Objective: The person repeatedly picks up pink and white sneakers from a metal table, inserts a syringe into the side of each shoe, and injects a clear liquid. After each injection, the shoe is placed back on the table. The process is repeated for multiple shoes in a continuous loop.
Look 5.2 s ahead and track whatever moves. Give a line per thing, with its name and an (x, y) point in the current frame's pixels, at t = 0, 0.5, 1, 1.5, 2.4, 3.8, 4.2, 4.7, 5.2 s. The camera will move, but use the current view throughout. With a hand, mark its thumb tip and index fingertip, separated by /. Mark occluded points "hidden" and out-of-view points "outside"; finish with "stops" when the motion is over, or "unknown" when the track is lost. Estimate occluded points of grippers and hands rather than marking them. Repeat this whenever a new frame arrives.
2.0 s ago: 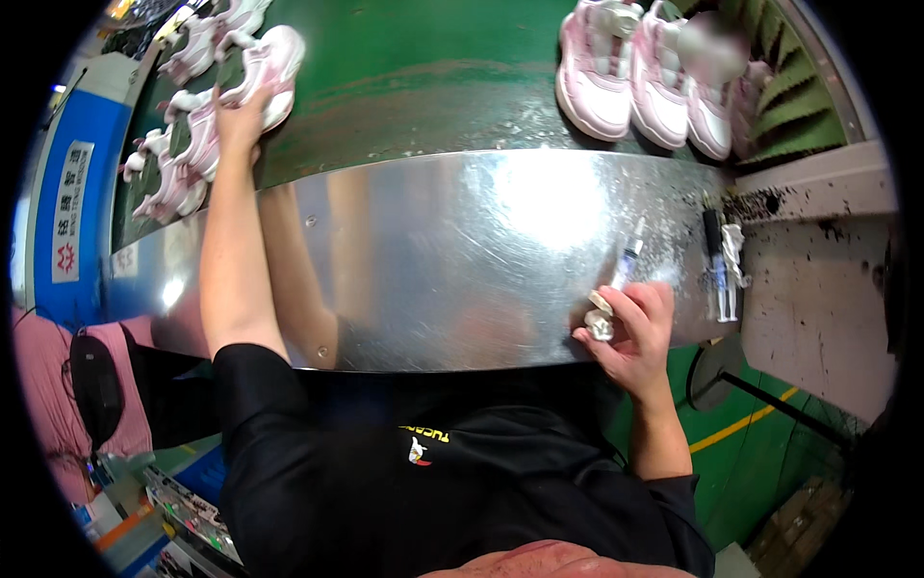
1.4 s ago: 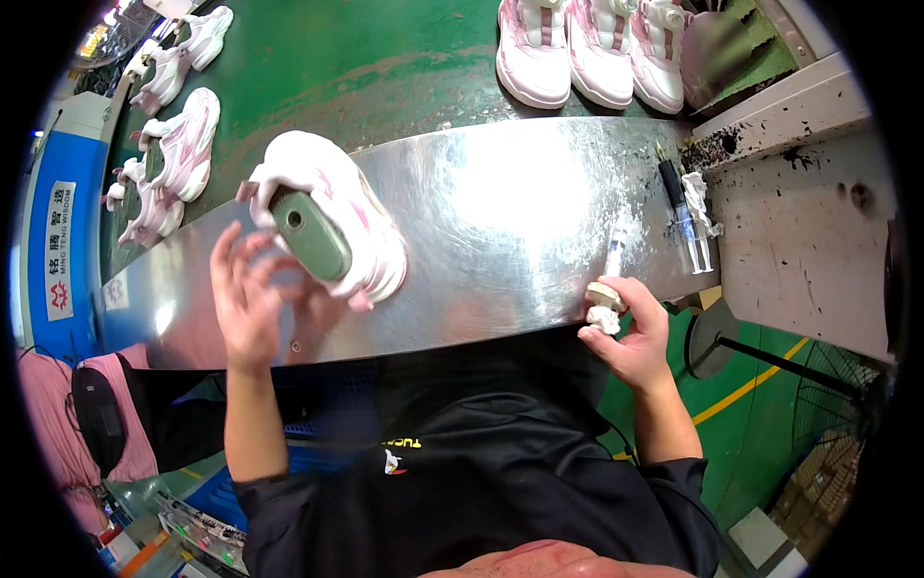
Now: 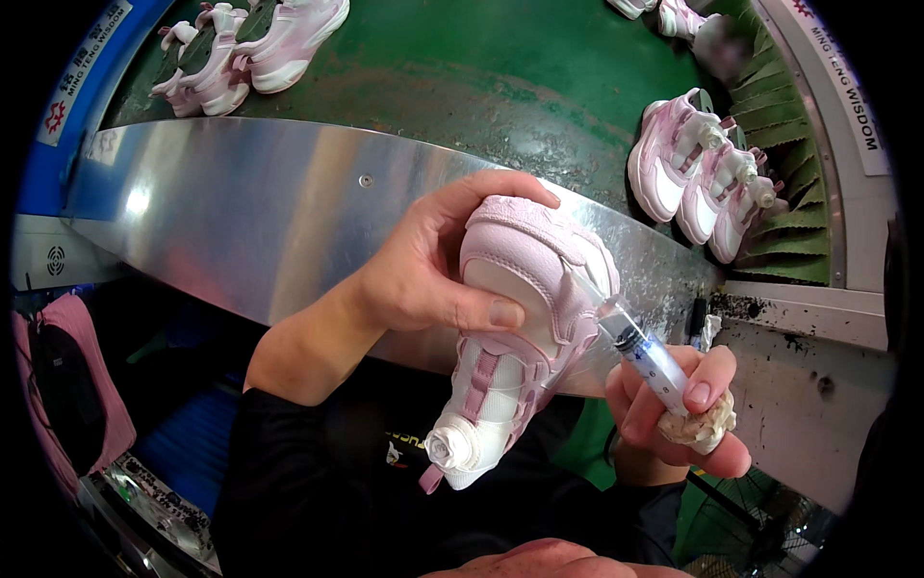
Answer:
pink and white sneaker: (523, 325) (519, 327) (511, 311) (499, 300) (485, 310) (467, 304) (401, 293) (417, 318) (437, 329)
clear syringe with padded plunger: (647, 358) (656, 359) (640, 362) (610, 372) (590, 412) (573, 405) (554, 376) (548, 379) (553, 426)
left hand: (514, 335)/(547, 198) (510, 326)/(536, 187) (493, 280)/(511, 160) (464, 223)/(492, 160) (439, 162)/(490, 163) (417, 283)/(435, 230) (345, 316)/(340, 258) (379, 415)/(377, 346) (438, 446)/(460, 383)
right hand: (750, 475)/(692, 402) (741, 472)/(698, 397) (711, 479)/(665, 407) (666, 482)/(632, 412) (641, 501)/(612, 445) (597, 493)/(583, 438) (560, 470)/(562, 413) (541, 471)/(552, 415) (572, 522)/(566, 465)

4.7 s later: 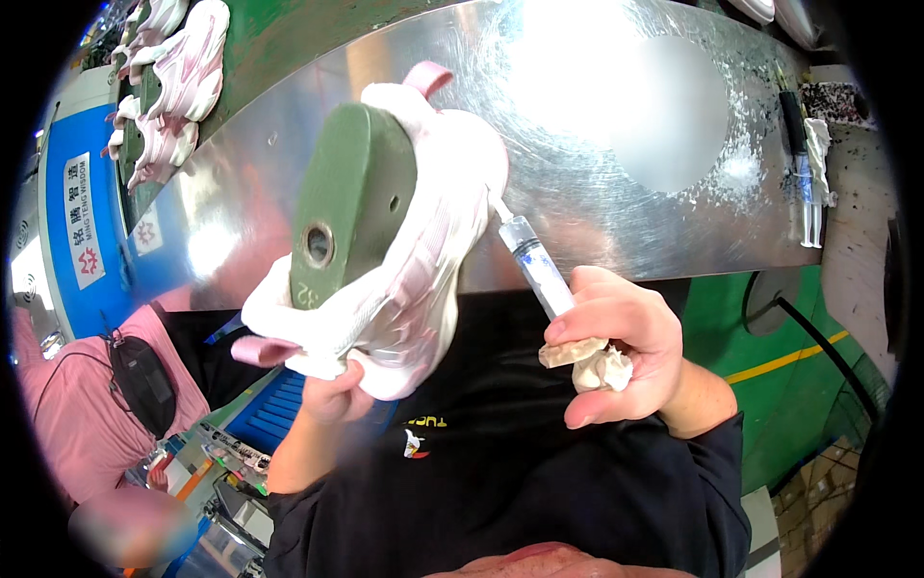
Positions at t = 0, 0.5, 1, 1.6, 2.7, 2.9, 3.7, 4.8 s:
pink and white sneaker: (390, 238) (394, 247) (439, 248) (471, 235) (460, 165) (426, 215) outside outside
pink and white sneaker: (188, 64) (188, 64) (188, 64) (188, 64) (188, 64) (188, 64) (188, 64) (289, 112)
clear syringe with padded plunger: (541, 275) (547, 359) (637, 444) (679, 451) (654, 393) (733, 366) (699, 147) (710, 167)
left hand: (359, 365)/(368, 284) (430, 391)/(467, 297) (505, 367)/(557, 319) (567, 337)/(612, 289) (599, 259)/(655, 223) (524, 331)/(579, 271) outside (294, 209)/(213, 155)
right hand: (554, 426)/(551, 338) (580, 518)/(560, 433) outside/(618, 524) outside/(640, 528) (596, 455)/(615, 446) (637, 451)/(693, 415) (650, 235)/(677, 182) (658, 252)/(691, 198)

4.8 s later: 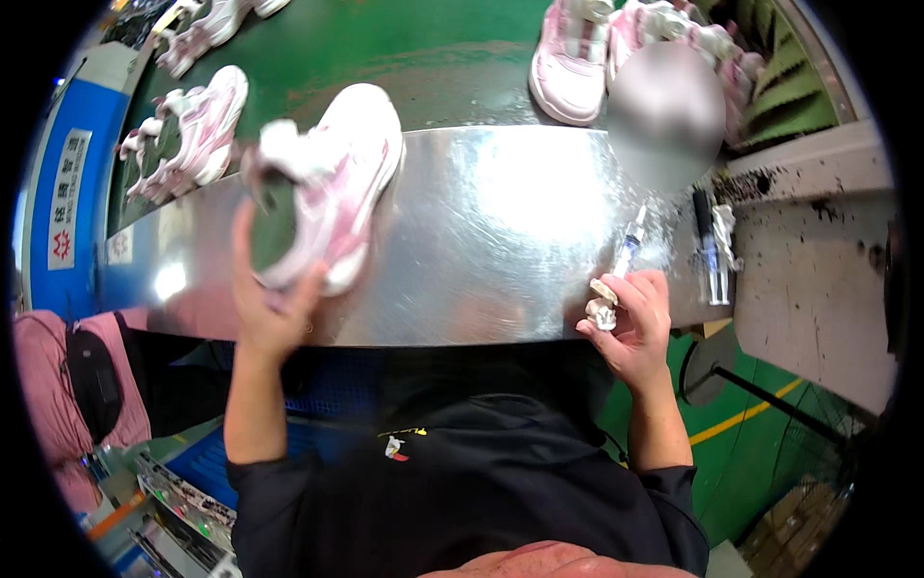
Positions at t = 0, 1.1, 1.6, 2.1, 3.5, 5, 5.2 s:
pink and white sneaker: (329, 185) (395, 272) (367, 289) (371, 288) (403, 276) (398, 288) (395, 288)
clear syringe with padded plunger: (624, 257) (600, 307) (506, 273) (513, 262) (542, 352) (540, 376) (539, 373)
left hand: (312, 262)/(253, 196) (362, 233)/(374, 132) (367, 288)/(382, 163) (365, 280)/(379, 154) (316, 166)/(374, 153) (323, 164)/(372, 159) (316, 193)/(362, 187)
right hand: (584, 322)/(608, 280) (714, 490)/(637, 366) (712, 427)/(557, 311) (709, 394)/(570, 285) (636, 460)/(570, 386) (601, 474)/(563, 414) (588, 473)/(557, 411)

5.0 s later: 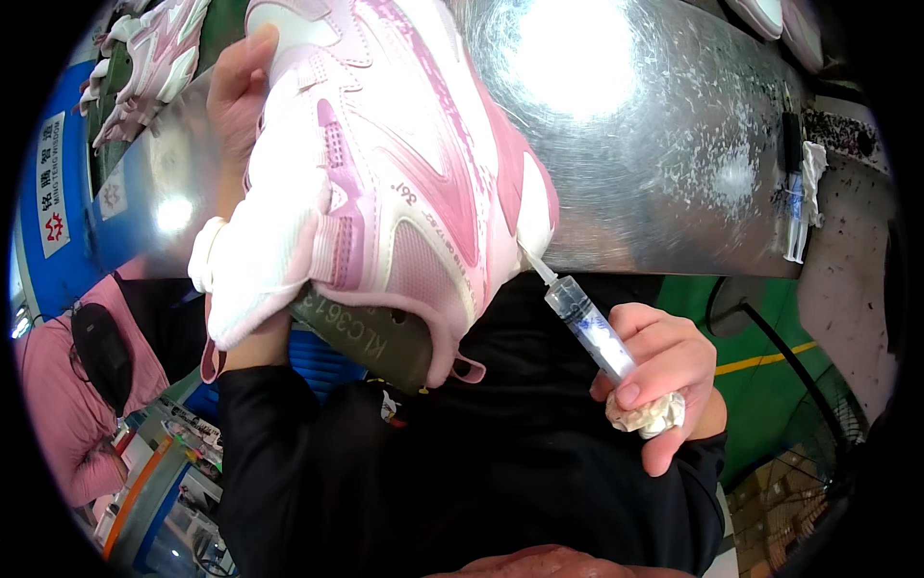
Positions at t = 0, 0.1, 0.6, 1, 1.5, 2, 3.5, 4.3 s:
pink and white sneaker: (387, 188) (391, 188) (358, 228) (368, 242) (371, 232) (426, 235) (478, 177) (352, 94)
clear syringe with padded plunger: (592, 329) (590, 323) (531, 286) (518, 293) (531, 364) (618, 439) (635, 404) (713, 168)
left hand: (262, 34)/(340, 15) (253, 73)/(328, 54) (291, 274)/(249, 200) (336, 361)/(344, 278) (403, 386)/(441, 279) (489, 369)/(534, 330) (615, 297)/(658, 260) (307, 238)/(338, 153)
right hand: (649, 481)/(620, 398) (632, 471)/(610, 386) (559, 431)/(548, 356) (537, 440)/(531, 364) (561, 514)/(546, 434) outside/(605, 512) (562, 454)/(587, 443) (652, 240)/(692, 185)

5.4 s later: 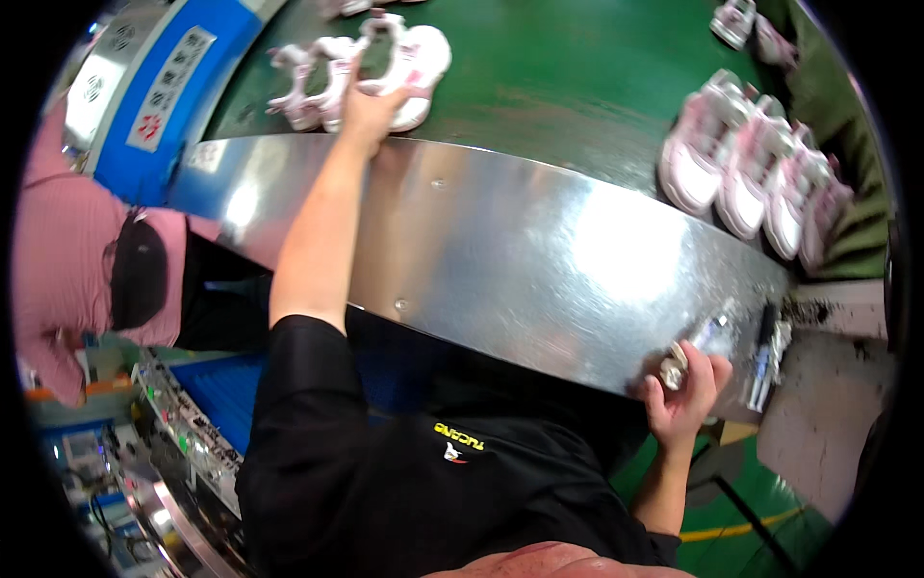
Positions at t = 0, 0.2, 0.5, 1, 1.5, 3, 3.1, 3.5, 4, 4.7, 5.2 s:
pink and white sneaker: (404, 75) (408, 97) (488, 215) (533, 224) (535, 283) (497, 268) (497, 269) (513, 270) (517, 271) (508, 287) (497, 293)
clear syringe with padded plunger: (702, 341) (703, 335) (705, 366) (700, 399) (698, 368) (636, 296) (637, 298) (642, 329) (624, 344) (613, 395) (607, 408)
left hand: (410, 86)/(370, 57) (389, 106)/(375, 84) (432, 292)/(398, 201) (528, 141)/(508, 139) (517, 233)/(548, 154) (492, 261)/(538, 164) (492, 260)/(536, 163) (489, 230)/(520, 147) (468, 199)/(515, 156) (459, 167)/(491, 165) (451, 143)/(487, 135)
right hand: (651, 378)/(685, 347) (654, 377)/(686, 345) (659, 416)/(693, 378) (689, 456)/(707, 398) (732, 523)/(719, 411) (742, 439)/(679, 341) (745, 448)/(672, 350) (716, 469)/(663, 382) (681, 471)/(642, 390) (659, 498)/(627, 433) (654, 506)/(624, 444)

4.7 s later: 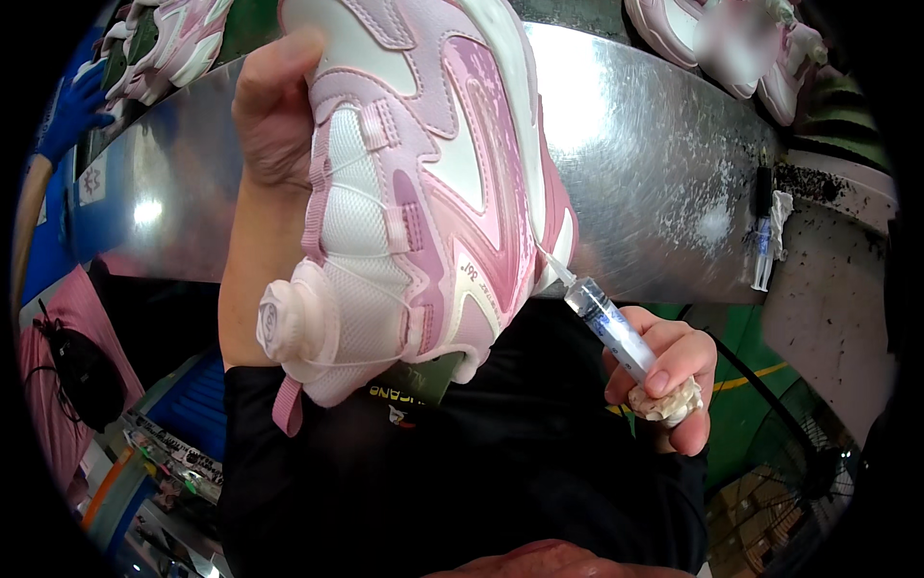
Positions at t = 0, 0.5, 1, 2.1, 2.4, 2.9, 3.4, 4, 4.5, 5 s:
pink and white sneaker: (419, 195) (414, 203) (408, 207) (395, 189) (392, 208) (324, 224) (368, 230) (398, 248) (456, 241) (489, 226)
clear syringe with padded plunger: (614, 329) (605, 344) (608, 340) (585, 335) (577, 310) (538, 275) (533, 302) (587, 410) (651, 431) (666, 423)
left hand: (287, 52)/(337, 29) (271, 25)/outside (279, 19)/outside (285, 37)/(342, 25) (294, 178)/(316, 121) (252, 308)/(268, 261) (368, 373)/(382, 291) (440, 382)/(490, 309) (534, 348)/(582, 314) (571, 317)/(610, 291)
right hand: (695, 469)/(644, 387) (687, 472)/(641, 398) (698, 459)/(647, 392) (625, 462)/(604, 392) (606, 444)/(593, 369) (550, 407)/(554, 336) (546, 441)/(545, 372) (616, 546)/(599, 475) (621, 560)/(638, 500) (606, 534)/(636, 483)

